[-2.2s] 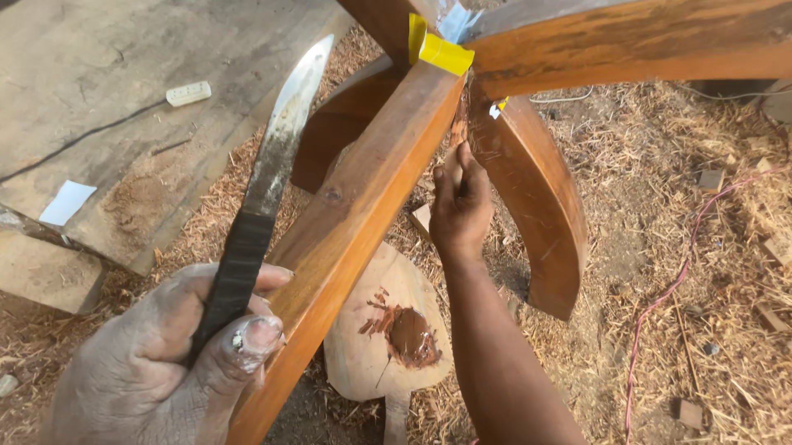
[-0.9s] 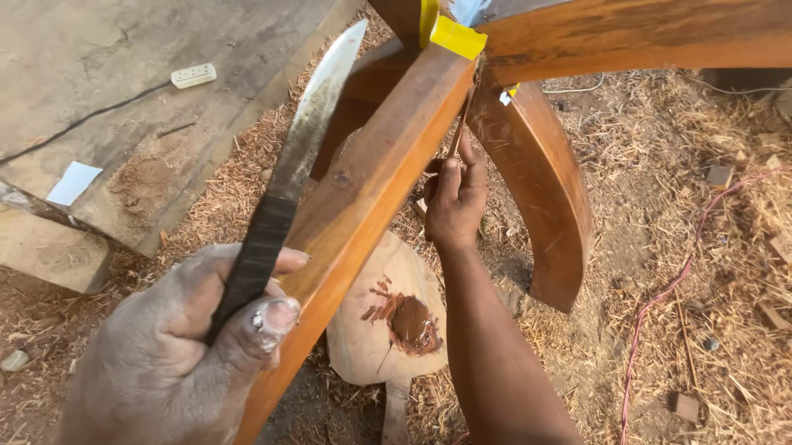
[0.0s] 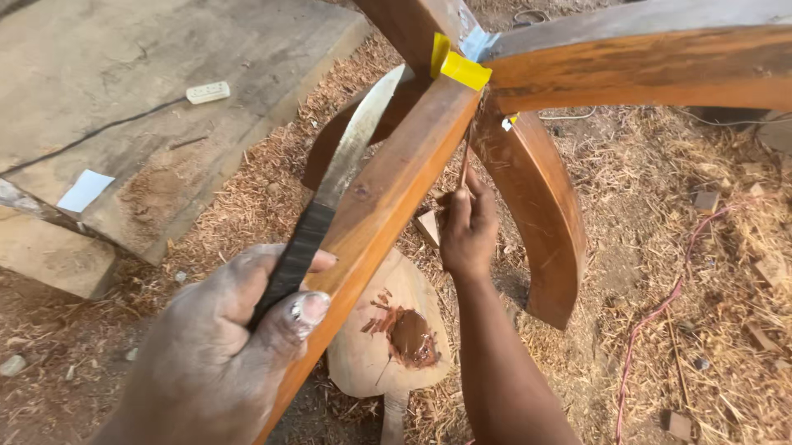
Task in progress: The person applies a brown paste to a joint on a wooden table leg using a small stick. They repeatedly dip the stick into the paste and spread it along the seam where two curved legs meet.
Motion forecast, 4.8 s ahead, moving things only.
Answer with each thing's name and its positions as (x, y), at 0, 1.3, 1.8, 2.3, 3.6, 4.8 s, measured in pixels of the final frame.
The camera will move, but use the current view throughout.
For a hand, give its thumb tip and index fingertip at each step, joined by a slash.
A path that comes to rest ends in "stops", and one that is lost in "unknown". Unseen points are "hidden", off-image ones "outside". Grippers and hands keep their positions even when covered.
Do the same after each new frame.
knife with black handle: (325, 195) (337, 182) (330, 194) (336, 204) (344, 205) (342, 212)
small flat wooden stick: (463, 183) (475, 148) (477, 155) (468, 176) (470, 164) (452, 191)
left hand: (314, 304)/(312, 271) (318, 308)/(312, 267) (320, 312)/(312, 275) (321, 309)/(316, 275) (333, 303)/(325, 273) (330, 303)/(327, 270)
right hand: (463, 192)/(464, 172) (470, 158)/(474, 142) (474, 168)/(477, 151) (463, 184)/(465, 170) (468, 172)/(471, 155) (450, 199)/(452, 189)

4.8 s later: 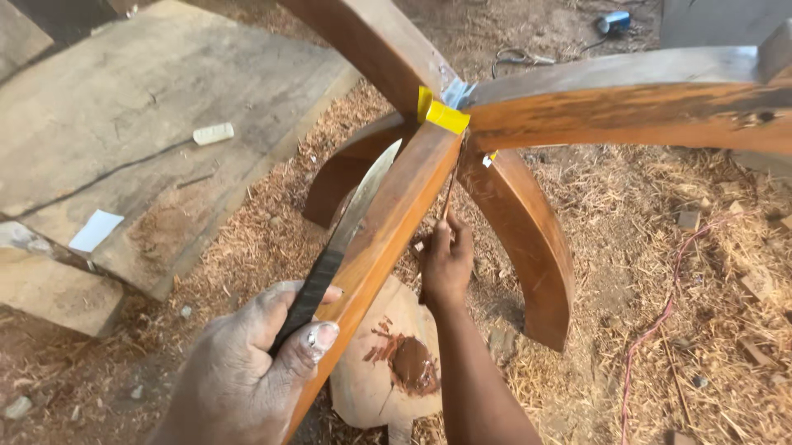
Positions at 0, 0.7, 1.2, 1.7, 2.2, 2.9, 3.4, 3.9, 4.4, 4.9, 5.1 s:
knife with black handle: (337, 245) (336, 242) (337, 234) (350, 237) (332, 229) (334, 231) (333, 213) (332, 213) (328, 209) (327, 214) (339, 210)
small flat wooden stick: (444, 216) (458, 209) (474, 189) (470, 187) (462, 200) (443, 205) (437, 253) (442, 367) (439, 365) (438, 370) (445, 354)
left hand: (327, 330)/(324, 298) (327, 332)/(326, 297) (324, 326)/(326, 294) (338, 334)/(330, 299) (330, 325)/(320, 291) (326, 325)/(322, 292) (319, 317)/(326, 299) (334, 315)/(336, 287) (333, 310)/(333, 283) (330, 312)/(329, 283) (334, 314)/(339, 291)
right hand: (442, 224)/(444, 214) (458, 219)/(457, 207) (473, 198)/(474, 182) (465, 194)/(462, 186) (468, 210)/(456, 196) (447, 218)/(442, 213) (440, 272)/(441, 258) (444, 374)/(446, 366) (442, 371)/(439, 370) (443, 372)/(441, 374) (452, 357)/(445, 355)

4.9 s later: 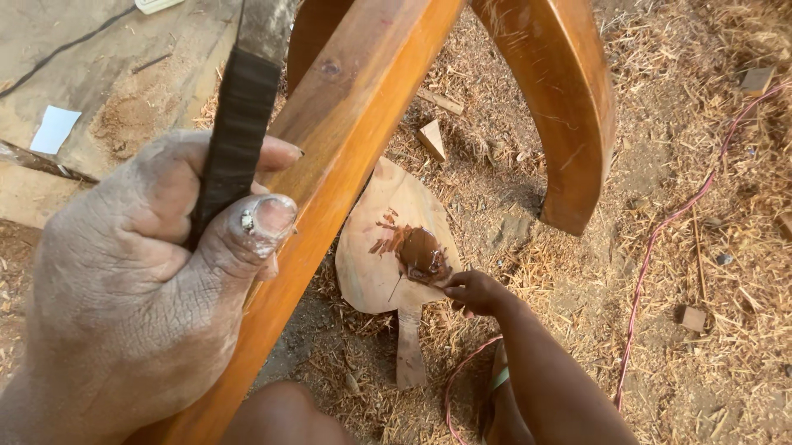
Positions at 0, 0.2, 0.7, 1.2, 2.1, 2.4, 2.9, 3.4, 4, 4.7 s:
knife with black handle: (257, 49) (280, 47) (272, 77) (286, 89) (291, 103) (284, 97) (289, 106) (291, 83) (295, 99) (294, 90)
small flat wooden stick: (443, 287) (450, 270) (492, 109) (487, 68) (471, 83) (472, 80) (478, 97) (481, 94) (467, 70) (483, 46)
left hand: (283, 210)/(281, 171) (290, 215)/(298, 183) (288, 228)/(278, 183) (291, 235)/(278, 188) (289, 245)/(279, 198) (283, 243)/(274, 196) (288, 233)/(276, 188) (283, 236)/(281, 188) (288, 234)/(277, 188) (288, 242)/(280, 190)
right hand: (448, 289)/(446, 291) (458, 273)/(450, 271) (502, 122)/(492, 105) (477, 76)/(493, 64) (468, 94)/(468, 90) (467, 93)/(481, 81) (468, 102)/(480, 93) (473, 105)/(487, 98) (465, 78)/(462, 75) (484, 59)/(473, 59)

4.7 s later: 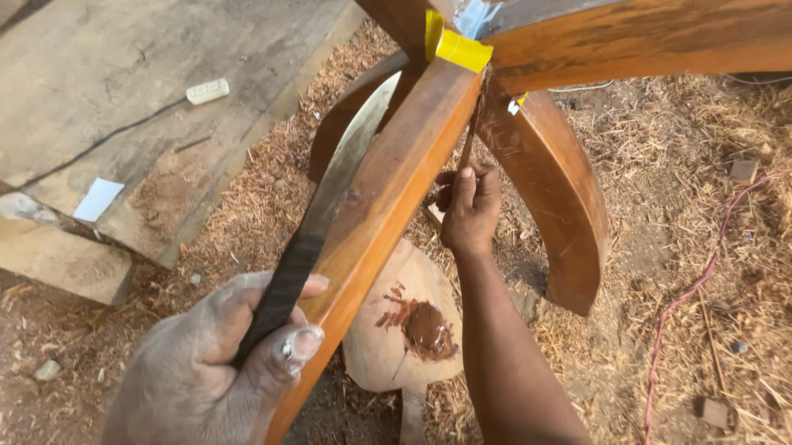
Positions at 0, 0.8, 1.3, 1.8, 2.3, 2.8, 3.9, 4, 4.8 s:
knife with black handle: (317, 220) (322, 220) (324, 221) (315, 227) (319, 222) (321, 225) (335, 222) (328, 222) (322, 227)
small flat wooden stick: (464, 161) (484, 175) (464, 178) (462, 195) (458, 172) (460, 170) (463, 191) (466, 210) (469, 172)
right hand: (465, 171)/(456, 170) (485, 186)/(487, 178) (459, 187)/(464, 181) (463, 203)/(461, 199) (461, 178)/(456, 178) (462, 178)/(458, 177) (475, 192)/(459, 198) (474, 211)/(459, 217) (464, 182)/(475, 166)

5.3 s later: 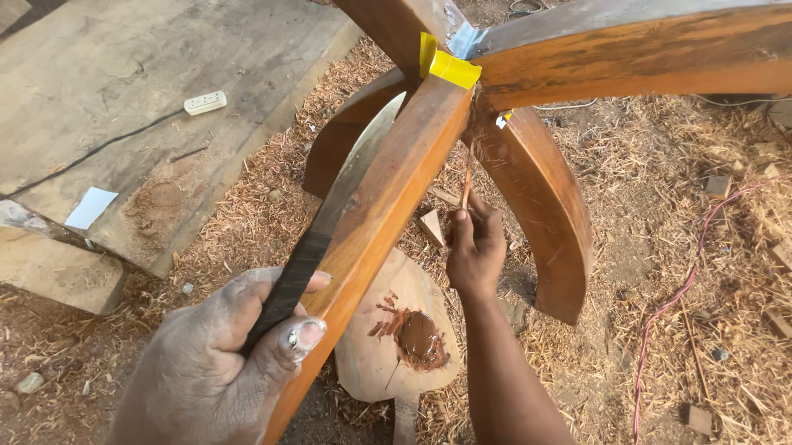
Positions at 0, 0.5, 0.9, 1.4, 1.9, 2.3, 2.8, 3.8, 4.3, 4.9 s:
knife with black handle: (323, 224) (325, 225) (321, 213) (313, 210) (305, 199) (307, 196) (320, 196) (317, 204) (315, 205) (319, 215)
small flat wooden stick: (464, 204) (454, 171) (462, 166) (463, 174) (434, 326) (434, 348) (426, 349) (472, 167) (475, 185) (460, 185)
left hand: (311, 325)/(304, 283) (313, 321)/(305, 279) (310, 314)/(306, 275) (309, 317)/(308, 283) (311, 310)/(320, 285) (318, 306)/(320, 272) (325, 306)/(325, 275) (317, 313)/(309, 273) (316, 317)/(305, 277) (321, 317)/(312, 277)
right hand: (459, 207)/(463, 190) (454, 180)/(453, 170) (460, 176)/(461, 165) (463, 185)/(463, 172) (439, 328)/(436, 325) (440, 356)/(441, 354) (432, 356)/(428, 361) (464, 167)/(475, 160) (471, 192)/(480, 180) (463, 191)/(460, 185)

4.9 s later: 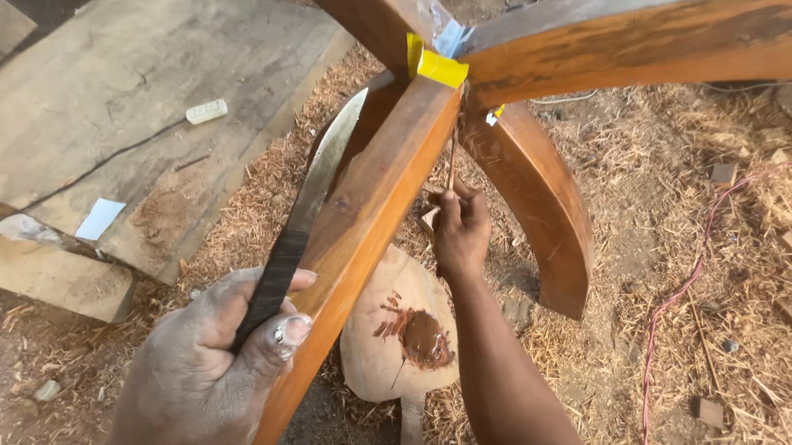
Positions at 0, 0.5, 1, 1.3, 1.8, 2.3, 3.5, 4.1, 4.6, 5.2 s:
knife with black handle: (299, 221) (301, 214) (313, 206) (297, 219) (295, 216) (300, 220) (290, 219) (291, 215) (284, 207) (279, 191)
small flat wooden stick: (450, 185) (446, 169) (461, 151) (444, 191) (482, 149) (474, 181) (447, 203) (468, 220) (422, 410) outside
left hand: (302, 322)/(295, 283) (301, 320)/(297, 281) (301, 320)/(300, 280) (292, 320)/(298, 284) (288, 319)/(294, 284) (293, 319)/(295, 284) (287, 320)/(292, 291) (282, 318)/(292, 289) (296, 318)/(301, 283) (276, 313)/(286, 297)
right hand: (453, 192)/(451, 185) (448, 178)/(444, 172) (456, 162)/(455, 154) (449, 197)/(447, 190) (485, 169)/(495, 156) (473, 190)/(476, 180) (447, 201)/(458, 198) (479, 219)/(486, 219) (424, 377)/(430, 381) outside

